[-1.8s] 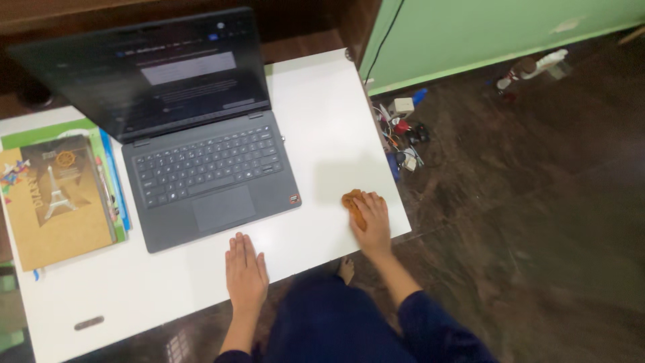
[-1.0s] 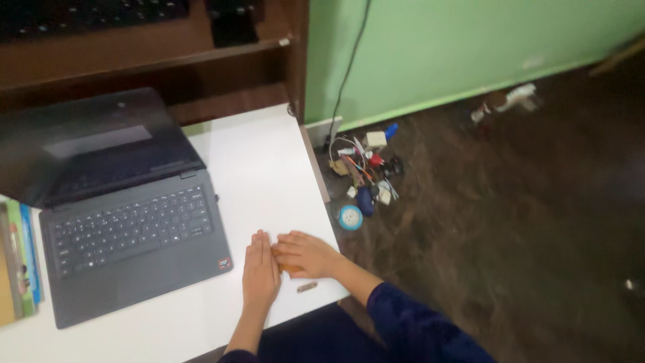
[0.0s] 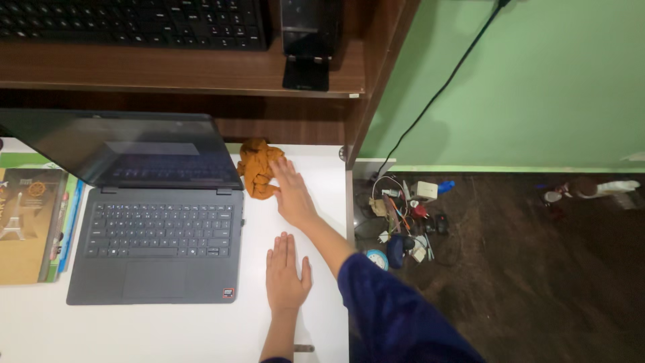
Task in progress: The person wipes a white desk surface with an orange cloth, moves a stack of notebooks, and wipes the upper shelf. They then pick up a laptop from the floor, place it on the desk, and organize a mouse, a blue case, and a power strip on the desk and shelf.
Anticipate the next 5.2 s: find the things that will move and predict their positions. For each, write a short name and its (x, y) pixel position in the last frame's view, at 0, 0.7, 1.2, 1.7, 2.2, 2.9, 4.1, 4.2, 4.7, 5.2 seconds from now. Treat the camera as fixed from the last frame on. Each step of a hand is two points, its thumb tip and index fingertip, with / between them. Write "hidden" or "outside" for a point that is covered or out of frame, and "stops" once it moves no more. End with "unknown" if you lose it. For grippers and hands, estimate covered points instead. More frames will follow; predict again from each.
orange cloth: (259, 168) (272, 184) stops
black mouse with red wheel: (441, 224) (441, 224) (441, 224) (441, 224) (441, 224) (439, 236) (459, 216) (452, 218) (446, 217) (446, 216)
plain black mouse: (429, 224) (429, 224) (429, 224) (429, 224) (429, 224) (426, 236) (440, 216) (442, 217) (439, 213) (441, 211)
blue glasses case: (395, 250) (395, 250) (395, 250) (395, 250) (395, 250) (395, 250) (395, 250) (395, 250) (395, 250) (403, 263)
left hand: (304, 260)/(288, 236) (374, 305)/(367, 273) (490, 293)/(482, 263) (539, 236)/(529, 206) (475, 239)/(467, 232) (441, 241)/(427, 230) (441, 207)/(435, 208) (439, 207)/(437, 207) (412, 237)/(398, 228) (408, 260)/(386, 247)
right hand: (277, 194)/(274, 165) (413, 308)/(421, 291) (524, 298)/(541, 271) (574, 221)/(585, 193) (495, 237)/(497, 227) (441, 241)/(453, 232) (466, 218)/(454, 207) (459, 220)/(448, 205) (451, 221)/(439, 207) (450, 221)/(439, 206)

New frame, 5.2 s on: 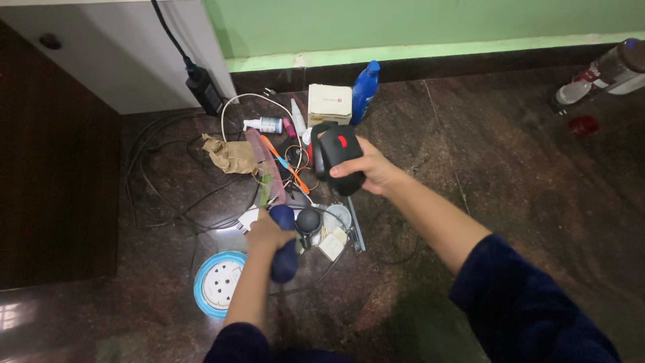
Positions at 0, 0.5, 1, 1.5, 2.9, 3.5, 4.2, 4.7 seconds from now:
black mouse with red wheel: (344, 159) (357, 163) (385, 238) hidden outside hidden hidden hidden
plain black mouse: (319, 151) (331, 153) (339, 206) hidden outside outside stops
blue glasses case: (283, 243) (230, 203) outside hidden hidden hidden hidden hidden
left hand: (295, 236)/(261, 213) (239, 182)/(229, 179) (216, 262)/(193, 206) outside unknown
right hand: (335, 176)/(320, 138) (352, 182)/(333, 138) (379, 275)/(354, 185) unknown

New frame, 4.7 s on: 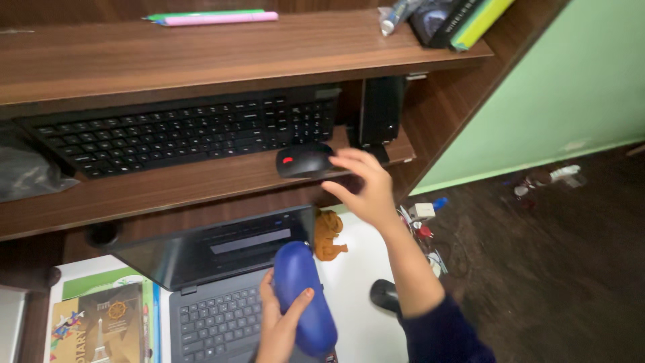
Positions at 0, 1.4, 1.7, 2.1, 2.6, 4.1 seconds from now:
plain black mouse: (386, 295) (361, 286) (280, 248) (230, 179) (234, 169) (232, 160)
blue glasses case: (303, 298) (354, 229) (354, 229) (354, 229) (354, 229) (354, 257)
left hand: (308, 291)/(278, 267) (350, 291)/(339, 266) (261, 256)/(249, 231) (230, 198)/(206, 170) (231, 188)/(206, 164) (329, 318)/(319, 289)
right hand: (330, 186)/(336, 162) (370, 319)/(365, 269) (296, 272)/(294, 236) (236, 193)/(236, 163) (246, 183)/(244, 156) (348, 272)/(367, 238)

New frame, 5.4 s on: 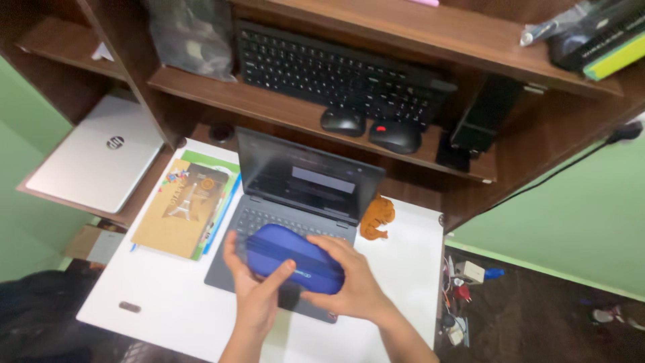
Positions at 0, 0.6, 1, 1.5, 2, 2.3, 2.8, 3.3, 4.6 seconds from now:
blue glasses case: (294, 259) (244, 94) outside outside outside outside outside outside outside
green and pink pens: (388, 3) (388, 3) (388, 3) outside (443, 10) outside outside stops
left hand: (289, 267)/(238, 231) (228, 121)/(220, 54) (269, 9)/outside outside outside outside outside (306, 1)/outside outside
right hand: (304, 296)/(309, 238) (261, 142)/(255, 83) (289, 33)/outside outside (454, 10)/outside (451, 4)/outside outside (358, 13)/outside outside

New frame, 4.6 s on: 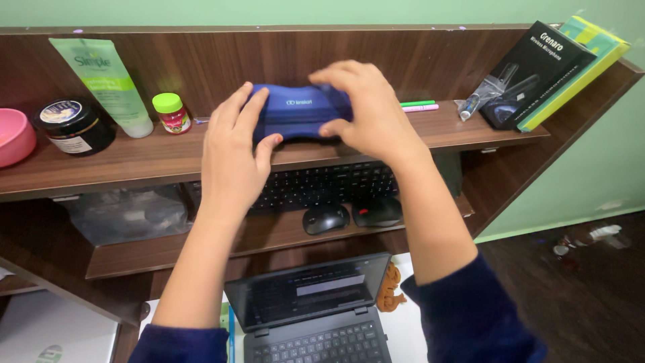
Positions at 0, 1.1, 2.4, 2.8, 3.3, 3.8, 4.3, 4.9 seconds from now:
left hand: (279, 137)/(263, 90) (255, 219)/(262, 197) (447, 353)/(435, 325) (450, 351)/(434, 324) (451, 352)/(435, 325) (450, 351)/(437, 326) (561, 352)/(543, 328) (583, 285)/(570, 263)
right hand: (325, 135)/(317, 80) (406, 177)/(417, 180) (459, 345)/(459, 327) (456, 347)/(454, 324) (456, 348)/(455, 324) (457, 359)/(456, 334) (584, 353)/(580, 325) (628, 284)/(626, 260)

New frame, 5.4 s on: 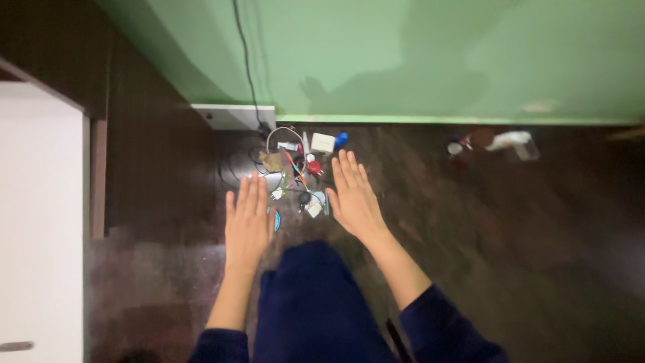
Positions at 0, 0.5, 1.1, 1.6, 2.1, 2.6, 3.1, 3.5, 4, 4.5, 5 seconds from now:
round blue and white power strip: (275, 220) (275, 220) (262, 237) (251, 243) (210, 262) (132, 275) (59, 222) (71, 147) (85, 112) (75, 107) (50, 105)
left hand: (272, 207)/(259, 177) (245, 249)/(219, 233) (254, 236)/(235, 244) (236, 238)/(230, 237) (184, 273)/(176, 264) (74, 316)/(75, 293) outside outside/(1, 161) (16, 115)/outside outside outside
right hand: (328, 189)/(336, 158) (289, 220)/(293, 204) (262, 223)/(269, 211) (248, 225)/(246, 214) (278, 217)/(269, 217) (201, 183)/(172, 182) (81, 239)/(86, 225) (72, 155)/(87, 153) (82, 119)/(102, 118) (53, 114)/(79, 110) (7, 123)/(12, 102)

